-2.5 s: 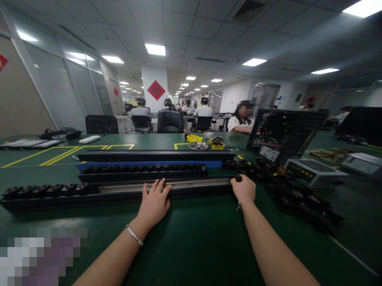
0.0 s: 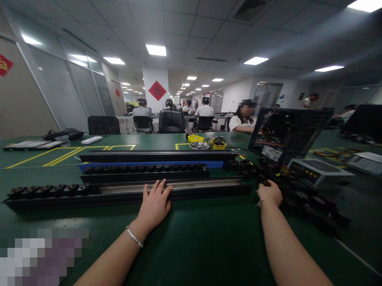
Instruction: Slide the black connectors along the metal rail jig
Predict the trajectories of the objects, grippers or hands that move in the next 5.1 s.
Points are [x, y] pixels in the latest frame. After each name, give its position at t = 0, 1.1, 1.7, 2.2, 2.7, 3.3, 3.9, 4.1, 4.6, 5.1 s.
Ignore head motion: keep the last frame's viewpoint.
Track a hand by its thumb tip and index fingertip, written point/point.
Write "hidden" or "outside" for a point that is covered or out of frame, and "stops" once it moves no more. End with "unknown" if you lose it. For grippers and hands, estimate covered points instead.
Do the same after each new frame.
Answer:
black connector: [94, 188] [83, 189] [91, 187] [93, 187] [95, 188] [97, 188] [106, 187] [108, 188] [112, 187] [117, 188]
left hand: [167, 200]/[173, 187] [90, 183]/[79, 190] [101, 184]/[91, 188] [102, 185]/[89, 187] [95, 198]/[99, 191] [87, 207]/[98, 196] [103, 198]/[103, 188] [109, 198]/[104, 185] [115, 204]/[110, 184] [121, 197]/[111, 184]
right hand: [261, 185]/[266, 180] [237, 179]/[232, 175] [238, 180]/[232, 175] [212, 187]/[207, 181] [209, 191]/[212, 191] stops

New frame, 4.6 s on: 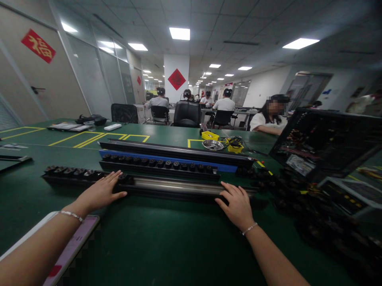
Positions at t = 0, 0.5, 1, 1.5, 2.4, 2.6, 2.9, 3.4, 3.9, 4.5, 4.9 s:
black connector: [124, 178] [128, 180] [136, 181] [136, 180] [139, 181] [140, 181] [143, 181] [146, 181] [147, 181] [150, 181] [151, 181]
left hand: [126, 193]/[123, 174] [131, 188]/[124, 174] [139, 189]/[131, 175] [140, 182]/[131, 175] [140, 183]/[137, 176] [141, 183]/[138, 176] [142, 183]/[140, 175] [145, 185]/[142, 176] [146, 185]/[143, 176] [147, 186]/[146, 176] [150, 186]/[147, 176]

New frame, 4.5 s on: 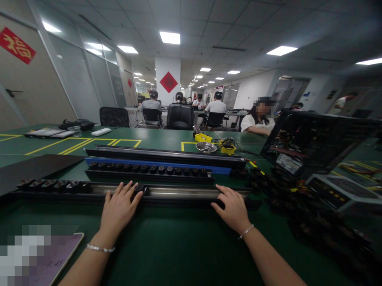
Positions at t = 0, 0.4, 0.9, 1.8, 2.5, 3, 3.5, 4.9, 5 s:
black connector: [141, 189] [143, 189] [145, 189] [148, 189] [151, 190] [152, 189] [154, 190] [161, 190] [161, 190]

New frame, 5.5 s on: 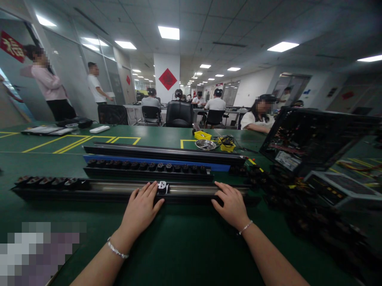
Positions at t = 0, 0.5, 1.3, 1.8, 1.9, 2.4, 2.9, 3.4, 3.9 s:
black connector: [162, 188] [162, 187] [166, 187] [166, 187] [166, 187] [170, 190] [171, 194] stops
left hand: [162, 199]/[159, 185] [162, 199]/[160, 186] [162, 201]/[162, 187] [160, 203]/[162, 187] [159, 203]/[162, 188] [153, 201]/[164, 190] [160, 209]/[167, 195] [161, 209]/[169, 196] [161, 211]/[168, 196]
right hand: [214, 200]/[215, 198] [214, 199]/[215, 198] [214, 200]/[215, 199] [213, 202]/[210, 196] [211, 202]/[207, 195] [209, 205]/[206, 199] [187, 211]/[177, 197] [178, 211]/[170, 202] [179, 211]/[174, 201]

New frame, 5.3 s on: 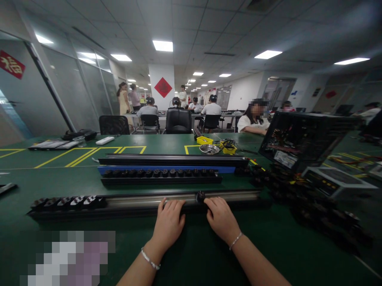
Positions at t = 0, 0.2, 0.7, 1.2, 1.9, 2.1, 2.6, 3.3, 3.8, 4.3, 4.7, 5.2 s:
black connector: [201, 196] [201, 197] [204, 195] [208, 196] [211, 196] [214, 196] [214, 196] [220, 196] [226, 196] [230, 195] [231, 196] [237, 196]
right hand: [211, 209]/[203, 202] [213, 211]/[204, 202] [214, 209]/[207, 202] [217, 208]/[211, 202] [217, 207]/[215, 203] [212, 199]/[218, 191] [211, 197]/[214, 192] [218, 197]/[219, 193] [223, 197]/[225, 193] [227, 196]/[229, 194] [228, 196]/[230, 193] [234, 195]/[236, 194]

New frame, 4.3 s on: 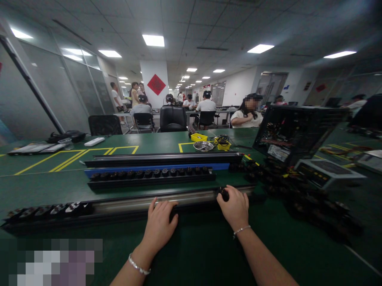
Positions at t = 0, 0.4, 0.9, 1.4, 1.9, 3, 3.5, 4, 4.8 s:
black connector: [224, 193] [225, 194] [231, 193] [233, 193] [235, 193] [237, 192] [238, 191] [240, 191] [244, 190]
right hand: [221, 194]/[223, 192] [221, 194]/[224, 191] [228, 193]/[230, 191] [230, 194]/[231, 190] [232, 193]/[234, 189] [233, 191]/[235, 185] [234, 192]/[236, 185] [237, 192]/[238, 186] [242, 191]/[242, 184]

